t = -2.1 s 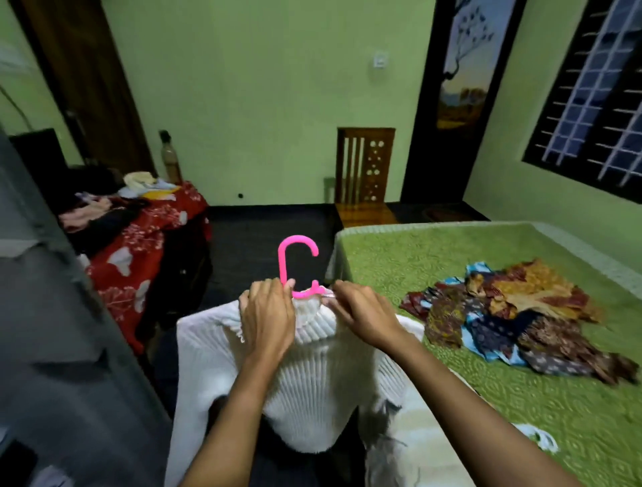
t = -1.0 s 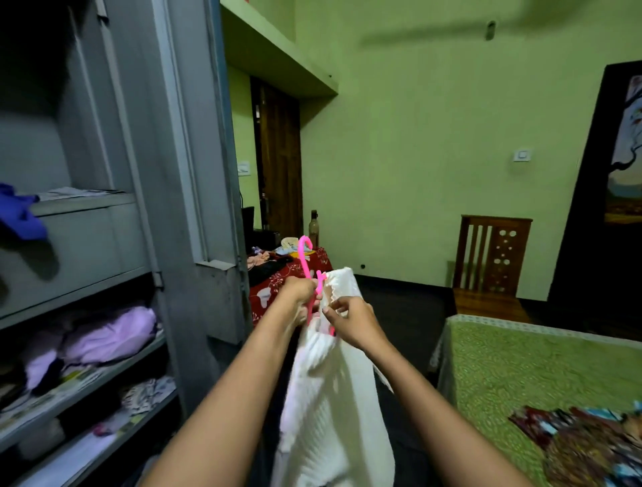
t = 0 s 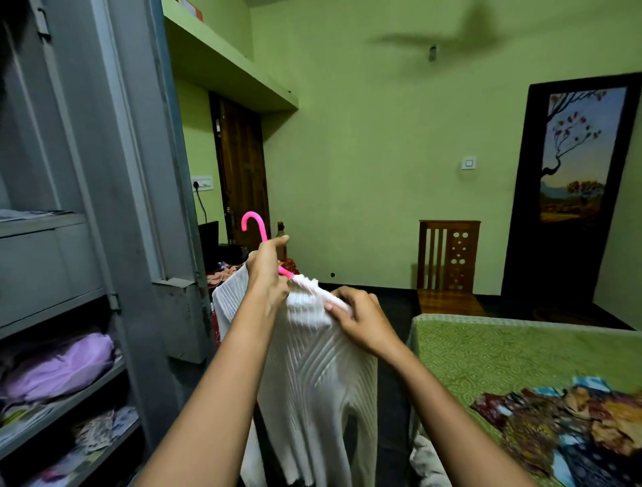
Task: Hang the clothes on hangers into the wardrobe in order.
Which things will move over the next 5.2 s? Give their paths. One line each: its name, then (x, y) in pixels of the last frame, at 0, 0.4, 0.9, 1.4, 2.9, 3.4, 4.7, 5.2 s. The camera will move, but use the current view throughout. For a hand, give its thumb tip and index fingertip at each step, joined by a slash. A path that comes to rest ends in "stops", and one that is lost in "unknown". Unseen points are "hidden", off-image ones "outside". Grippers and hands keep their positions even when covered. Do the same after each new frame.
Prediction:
white ribbed sweater on pink hanger: (311, 367) (261, 320) (79, 234) outside outside outside hidden hidden
left hand: (291, 241)/(286, 243) (205, 194)/(211, 199) (11, 132)/(38, 149) outside outside outside (442, 290)/(452, 295) outside
right hand: (324, 302)/(321, 301) (290, 227)/(291, 230) (141, 137)/(140, 141) (29, 65)/(31, 78) outside outside (515, 289)/(490, 303) outside

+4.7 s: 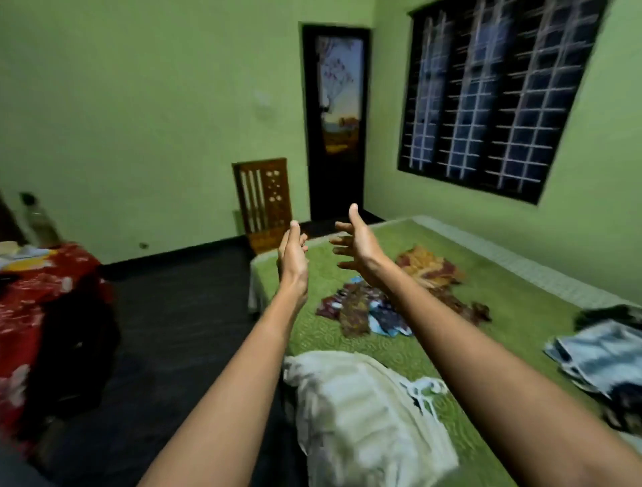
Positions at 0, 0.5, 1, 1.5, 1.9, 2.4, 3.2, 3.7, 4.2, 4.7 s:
cream embroidered blouse on white hanger: (366, 422) (366, 422) (366, 422) (365, 409) (370, 401) (364, 389) (307, 457) (207, 392) (74, 441) outside
left hand: (295, 224)/(301, 226) (415, 322)/(416, 328) (413, 371)/(417, 380) (411, 401)/(415, 409) (416, 398)/(418, 400) (400, 382)/(401, 380) (289, 338)/(291, 345) (128, 296)/(133, 328) outside outside
right hand: (352, 205)/(331, 224) (466, 333)/(445, 345) (450, 399)/(433, 408) (423, 438)/(427, 438) (425, 424)/(430, 420) (407, 404)/(408, 396) (321, 357)/(317, 348) (225, 282)/(216, 256) (39, 271)/(56, 257) outside

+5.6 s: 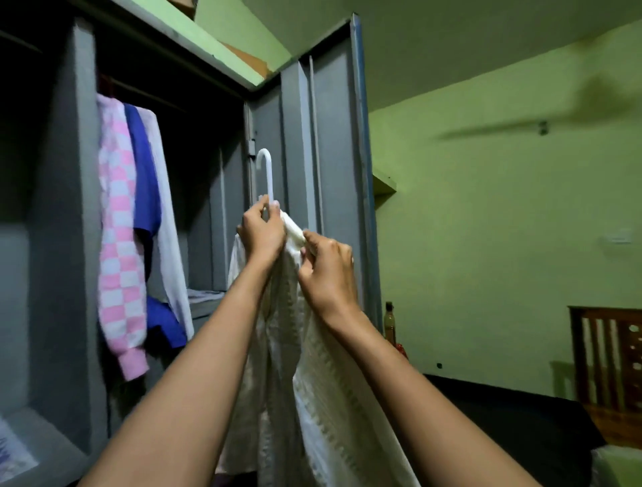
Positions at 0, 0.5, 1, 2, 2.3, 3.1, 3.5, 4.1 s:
cream embroidered blouse on white hanger: (306, 372) (240, 270) (208, 210) (177, 207) (178, 209) (170, 237) (170, 237) hidden
left hand: (273, 201)/(282, 200) (148, 160)/(159, 176) (104, 125)/(90, 112) (87, 121)/(80, 110) (84, 123)/(90, 126) (110, 184)/(109, 181) (170, 231)/(177, 235) (474, 291)/(474, 294)
right hand: (305, 249)/(296, 238) (255, 168)/(251, 160) (212, 133)/(209, 124) (159, 119)/(161, 121) (169, 114)/(166, 123) (166, 206)/(154, 223) (223, 235)/(214, 246) (552, 298)/(522, 313)

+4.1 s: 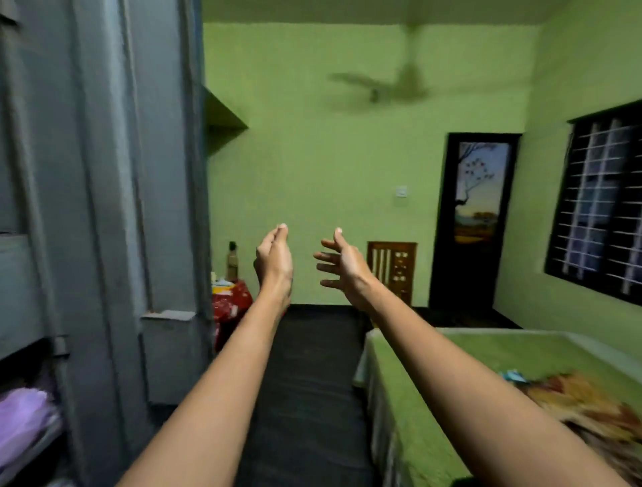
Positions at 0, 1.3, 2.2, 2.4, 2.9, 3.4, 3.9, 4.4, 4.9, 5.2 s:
black San Francisco T-shirt on white hanger: hidden outside outside outside outside outside (411, 445) (417, 458) (378, 444) (338, 425)
left hand: (281, 225)/(283, 228) (563, 470)/(568, 485) outside outside outside (455, 457)/(459, 465) (418, 388)/(405, 414) (377, 363)/(357, 357) (351, 329)/(348, 331) (301, 293)/(299, 293)
right hand: (334, 230)/(317, 243) outside outside outside outside (487, 486)/(480, 482) (441, 403)/(438, 388) (392, 366)/(398, 372) (376, 350)/(371, 345) (366, 351)/(362, 339)

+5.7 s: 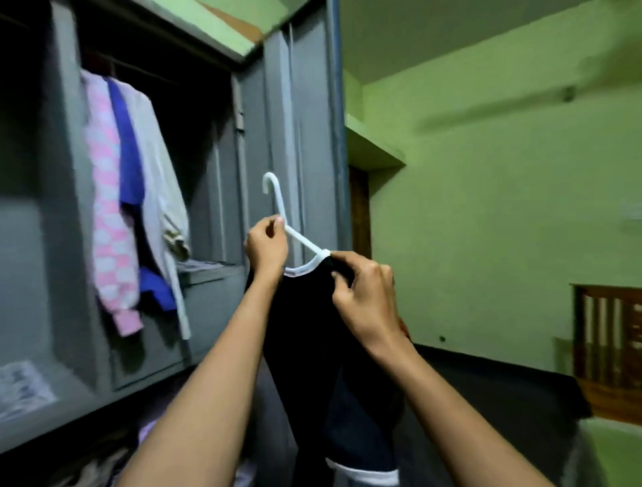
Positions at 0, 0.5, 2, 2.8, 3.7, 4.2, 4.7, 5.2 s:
black San Francisco T-shirt on white hanger: (321, 367) (224, 249) (180, 156) (159, 163) hidden hidden hidden hidden
left hand: (277, 218)/(282, 220) (148, 131)/(156, 137) (76, 101)/(63, 85) (89, 121)/(105, 135) (453, 214)/(470, 220) outside outside outside
right hand: (338, 274)/(323, 253) (247, 161)/(240, 148) (170, 100)/(170, 95) (153, 129)/(152, 139) (507, 221)/(494, 246) unknown

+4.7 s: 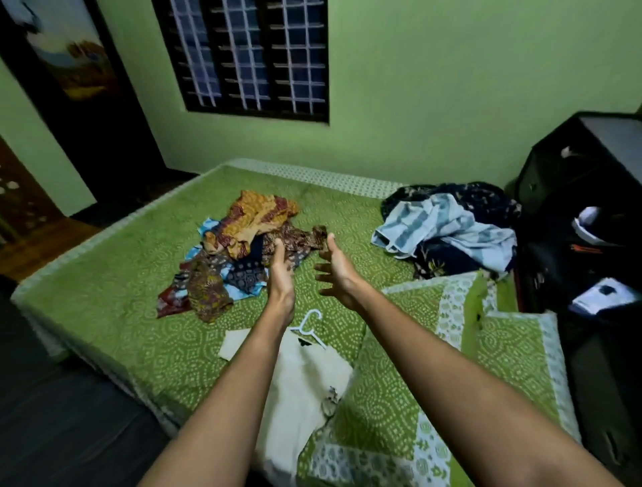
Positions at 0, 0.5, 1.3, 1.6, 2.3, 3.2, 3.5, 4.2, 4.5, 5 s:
cream short-sleeved top on white hanger: (296, 392) (296, 392) (273, 381) (275, 380) (267, 372) (199, 371) (156, 394) outside hidden hidden
left hand: (279, 239)/(282, 244) (288, 291)/(294, 301) (298, 327)/(307, 339) (303, 331)/(310, 343) (299, 332)/(301, 332) (199, 297)/(197, 295) (114, 309)/(108, 308) unknown
right hand: (328, 235)/(316, 250) (332, 302)/(326, 315) (327, 347)/(327, 350) (327, 351)/(329, 358) (309, 346)/(312, 344) (218, 307)/(224, 303) (144, 312)/(150, 304) outside unknown

